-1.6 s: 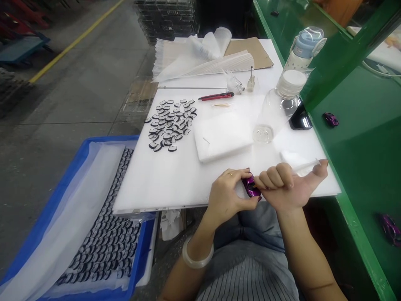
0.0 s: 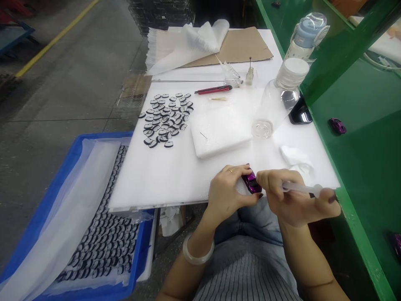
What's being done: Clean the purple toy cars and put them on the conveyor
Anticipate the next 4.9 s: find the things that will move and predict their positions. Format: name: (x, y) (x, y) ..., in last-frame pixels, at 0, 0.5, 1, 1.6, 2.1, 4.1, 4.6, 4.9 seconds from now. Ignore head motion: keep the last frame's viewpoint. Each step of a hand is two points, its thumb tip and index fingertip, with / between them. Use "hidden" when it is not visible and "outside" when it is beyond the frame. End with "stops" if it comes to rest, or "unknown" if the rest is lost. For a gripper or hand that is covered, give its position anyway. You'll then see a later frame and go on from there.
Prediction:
purple toy car: (252, 182) (251, 183) (246, 173) (244, 169) stops
clear plastic syringe: (293, 187) (236, 131) (243, 137) stops
white wiping cloth: (297, 161) (297, 161) (304, 166) (277, 193) (274, 216) hidden (309, 71) (355, 101)
clear bottle with white cap: (278, 100) (278, 100) (278, 100) (278, 100) (278, 100) hidden (283, 107) (280, 100)
left hand: (255, 194)/(254, 174) (252, 194)/(250, 177) (247, 180)/(250, 165) (261, 183)/(249, 193) (283, 193)/(279, 198) (137, 218)/(134, 228) unknown
right hand: (334, 184)/(287, 197) (256, 121)/(233, 139) (309, 157)/(302, 163) (308, 171)/(294, 171) (288, 194)/(280, 206) unknown

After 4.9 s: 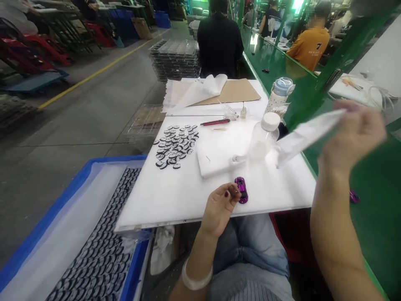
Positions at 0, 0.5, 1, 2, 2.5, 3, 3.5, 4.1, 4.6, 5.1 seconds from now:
purple toy car: (241, 190) (241, 190) (241, 190) (241, 186) (240, 187) (241, 187) (242, 189) (314, 182) outside (360, 227)
purple toy car: (354, 196) (354, 196) (354, 196) (354, 196) (354, 196) (354, 196) (354, 196) (354, 196) (354, 196) (239, 185)
white wiping cloth: (307, 135) (236, 192) (234, 192) (256, 193) (254, 193) (254, 191) (283, 177) (291, 173) stops
small black-edged car window piece: (231, 193) (231, 197) (230, 199) (242, 193) (240, 191) hidden hidden hidden hidden hidden
left hand: (230, 192)/(234, 187) (231, 197)/(233, 191) (234, 199)/(235, 192) (243, 195)/(246, 190) (238, 192)/(242, 185) (244, 202)/(248, 181) (244, 195)/(244, 183) (235, 190)/(236, 183) (237, 194)/(238, 186) (232, 203)/(240, 184)
right hand: (330, 111)/(317, 113) (241, 193)/(234, 189) (243, 198)/(238, 198) (250, 191)/(249, 191) (248, 192)/(248, 193) (253, 191)/(249, 191) (271, 175)/(271, 174) (307, 190)/(312, 179) outside (242, 181)/(238, 174)

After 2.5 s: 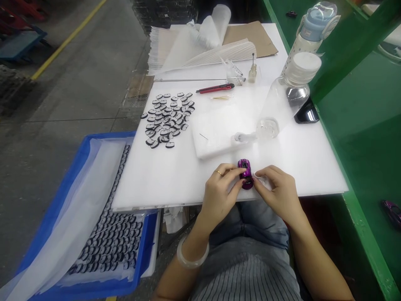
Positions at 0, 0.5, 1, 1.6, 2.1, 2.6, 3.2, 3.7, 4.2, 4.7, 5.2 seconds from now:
purple toy car: (245, 174) (246, 175) (246, 178) (345, 171) outside outside stops
purple toy car: (393, 212) (393, 212) (393, 212) (393, 212) (393, 212) (242, 191) (261, 196) (265, 192) (264, 192) stops
clear plastic syringe: (244, 138) (244, 138) (244, 138) (244, 138) (244, 138) (244, 138) (298, 159) (317, 178) (316, 179) (317, 179) (312, 175)
white wiping cloth: (262, 180) (262, 179) (302, 163) (314, 159) stops
left hand: (242, 178)/(247, 170) (248, 188)/(255, 165) (249, 180)/(250, 167) (239, 175)/(240, 167) (241, 179)/(242, 170) (234, 189)/(244, 170) (261, 201)/(264, 175) (262, 198)/(264, 177) stops
right hand: (254, 178)/(255, 179) (260, 178)/(256, 177) (286, 159)/(286, 158) (327, 177)/(337, 165) outside (247, 167)/(243, 158) (287, 163)/(280, 162) (368, 170)/(307, 197) (367, 172)/(306, 197) (368, 174)/(305, 197) (355, 177)/(292, 186)

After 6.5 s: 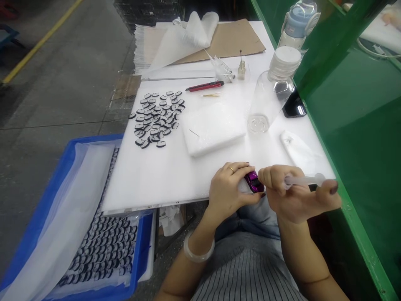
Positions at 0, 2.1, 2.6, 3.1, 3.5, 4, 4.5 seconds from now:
purple toy car: (254, 181) (239, 166) stops
clear plastic syringe: (296, 181) (238, 135) stops
white wiping cloth: (299, 150) hidden hidden (305, 137) (336, 142) (232, 172) (232, 171)
small black-edged car window piece: hidden hidden (200, 180) (202, 173) (231, 174) (229, 181) (228, 181)
right hand: (341, 177)/(288, 196) (284, 106)/(295, 103) (284, 104)/(293, 105) (319, 113)/(318, 124) (390, 128)/(353, 130) (238, 177)/(229, 176) (240, 178)/(230, 177)

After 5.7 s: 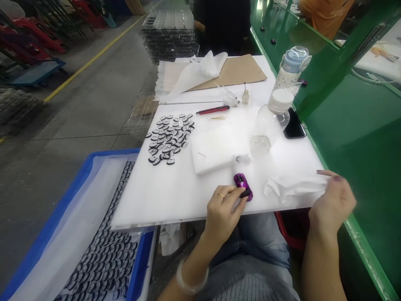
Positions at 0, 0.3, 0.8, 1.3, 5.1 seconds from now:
purple toy car: (303, 84) (303, 84) (303, 84) (303, 84) (333, 181)
white wiping cloth: (294, 187) (275, 190) (263, 190) (262, 189) (289, 166)
left hand: (244, 195)/(248, 189) (248, 194)/(249, 186) (243, 194)/(246, 180) (246, 197)/(246, 180) (244, 199)/(248, 185)
right hand: (329, 175)/(315, 179) (272, 175)/(275, 189) (255, 187)/(255, 190) (258, 189)/(255, 189) (337, 187)/(337, 173)

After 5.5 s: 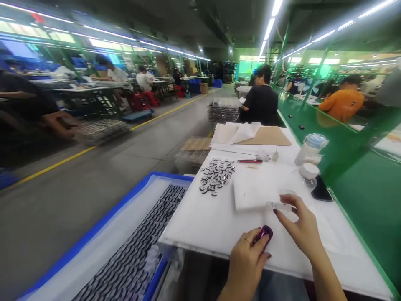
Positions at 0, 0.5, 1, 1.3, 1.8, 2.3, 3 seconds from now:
purple toy car: (263, 236) (273, 250) (274, 248) stops
clear plastic syringe: (281, 207) (306, 218) (316, 236) (314, 237) (315, 240) (316, 252) (313, 251)
left hand: (264, 256)/(269, 236) (280, 269)/(277, 238) (278, 260)/(275, 237) (278, 260)/(275, 237) (277, 260)/(276, 239) (278, 260)/(276, 238) (282, 263)/(276, 238)
right hand: (277, 209)/(279, 201) (293, 218)/(293, 219) (344, 229)/(313, 252) (339, 228)/(310, 252) (341, 233)/(309, 254) (340, 246)/(308, 259) (331, 241)/(308, 258)

